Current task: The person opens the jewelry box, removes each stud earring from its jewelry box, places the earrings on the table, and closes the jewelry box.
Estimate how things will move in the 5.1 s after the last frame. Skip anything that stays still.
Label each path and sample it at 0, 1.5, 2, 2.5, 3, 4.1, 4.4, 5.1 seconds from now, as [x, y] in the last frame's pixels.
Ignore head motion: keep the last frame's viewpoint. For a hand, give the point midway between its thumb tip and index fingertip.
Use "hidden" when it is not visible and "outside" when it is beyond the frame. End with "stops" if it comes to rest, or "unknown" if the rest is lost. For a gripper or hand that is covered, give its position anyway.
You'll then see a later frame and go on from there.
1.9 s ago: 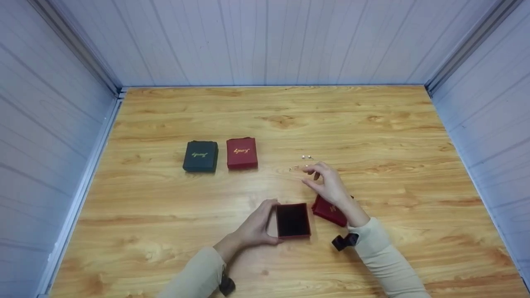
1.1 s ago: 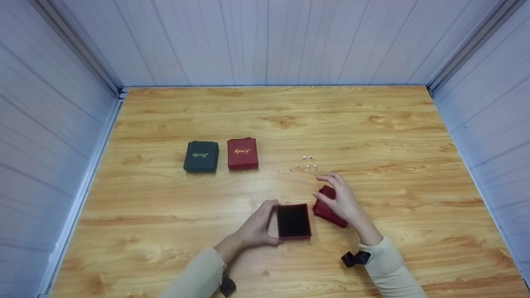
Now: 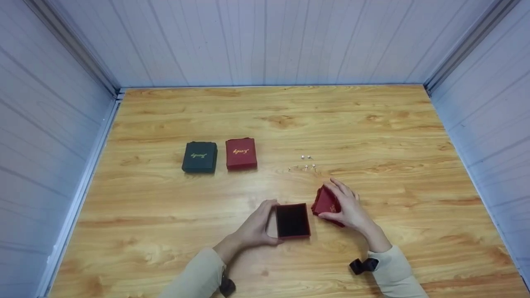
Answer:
red jewelry box lid with gold lettering: [330, 205] [329, 204] [327, 208] [322, 215] [315, 218] [299, 220] [295, 221] [290, 222]
right hand: [319, 198] [320, 201] [318, 204] [313, 213] [305, 217] [290, 219] [286, 220] [280, 221]

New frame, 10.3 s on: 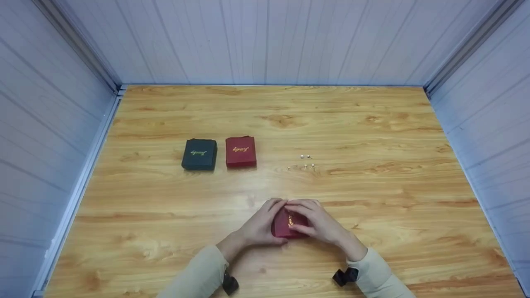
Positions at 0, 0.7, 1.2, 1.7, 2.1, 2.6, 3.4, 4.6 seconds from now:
red jewelry box base with black lining: hidden [283, 235] [271, 228] [257, 222] [249, 216] [245, 214] stops
red jewelry box lid with gold lettering: [288, 221] [282, 219] [270, 212] [256, 205] [248, 201] [244, 198] stops
left hand: [285, 218] [277, 218] [263, 212] [250, 205] [242, 200] [238, 198] [235, 178] [238, 141]
right hand: [286, 216] [291, 214] [297, 215] [301, 216] [304, 214] [310, 203] [314, 177] [325, 137]

